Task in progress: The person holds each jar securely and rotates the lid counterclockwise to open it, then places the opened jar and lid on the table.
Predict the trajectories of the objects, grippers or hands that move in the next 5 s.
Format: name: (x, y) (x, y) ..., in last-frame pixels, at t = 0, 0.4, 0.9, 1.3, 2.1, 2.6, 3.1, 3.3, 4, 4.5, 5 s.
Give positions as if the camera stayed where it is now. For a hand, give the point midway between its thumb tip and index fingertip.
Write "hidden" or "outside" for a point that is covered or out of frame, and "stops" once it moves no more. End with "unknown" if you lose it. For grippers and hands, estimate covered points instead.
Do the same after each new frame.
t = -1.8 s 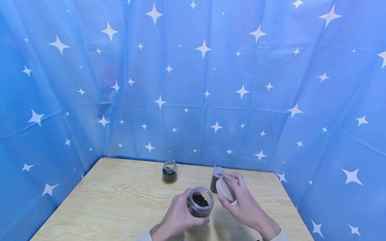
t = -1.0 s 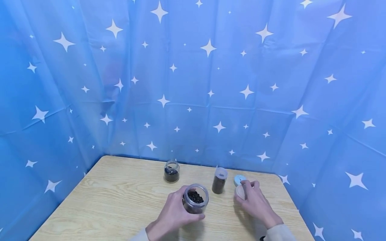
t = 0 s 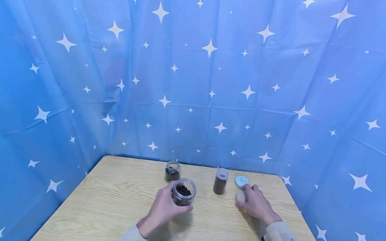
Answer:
wide clear jar of dark beans: (183, 193) (177, 187) (172, 184) (170, 183) stops
left hand: (193, 195) (186, 190) (180, 186) (178, 186) (173, 179) (191, 179) (207, 183) (211, 182) (221, 182) (225, 180) (225, 184)
right hand: (243, 196) (244, 194) (245, 193) (243, 194) (244, 197) (241, 195) (237, 190) (236, 189) (232, 188) (226, 186) (221, 185)

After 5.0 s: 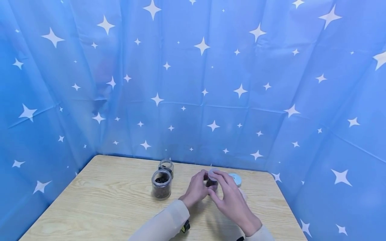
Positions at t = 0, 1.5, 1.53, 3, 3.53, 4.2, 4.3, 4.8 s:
slim clear jar with dark contents: (212, 183) (199, 200) (199, 200) (196, 198) (198, 200) (196, 204) stops
small translucent lid: (214, 174) (205, 192) (205, 192) (201, 189) (203, 191) (201, 195) stops
left hand: (218, 182) (208, 197) (208, 197) (206, 194) (209, 197) (209, 201) (209, 202) (207, 205)
right hand: (214, 183) (204, 192) (204, 192) (199, 189) (200, 189) (198, 194) (199, 195) (197, 198)

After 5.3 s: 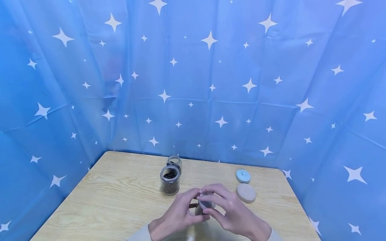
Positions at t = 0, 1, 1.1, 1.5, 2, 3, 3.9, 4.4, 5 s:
right hand: (205, 206) (203, 205) (203, 203) (204, 198) (205, 200) (207, 207) (203, 202) stops

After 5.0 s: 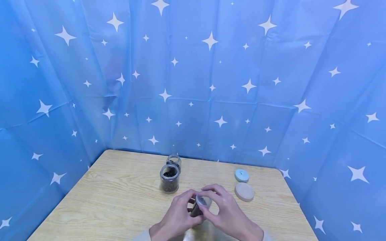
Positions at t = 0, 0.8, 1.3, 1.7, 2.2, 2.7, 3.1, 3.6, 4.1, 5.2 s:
right hand: (204, 202) (205, 206) (202, 202) (200, 199) (201, 201) (203, 203) (204, 203) (205, 205) (207, 210) (205, 207)

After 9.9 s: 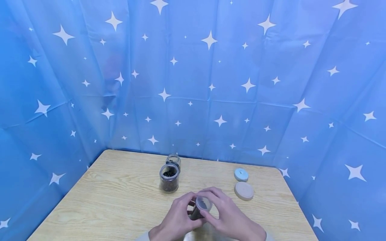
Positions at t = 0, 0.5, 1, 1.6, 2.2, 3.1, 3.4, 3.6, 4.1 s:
slim clear jar with dark contents: (198, 212) (199, 212) (199, 211) (199, 208) (198, 206) (190, 200) (186, 199) (183, 197) (175, 194)
small translucent lid: (204, 204) (205, 201) (206, 200) (216, 196) (236, 197) (247, 208) stops
left hand: (210, 210) (210, 212) (210, 212) (208, 209) (207, 207) (198, 202) (194, 200) (191, 199) (184, 196)
right hand: (203, 203) (205, 201) (206, 201) (217, 195) (235, 198) (247, 208) (246, 210) (247, 211) (251, 209)

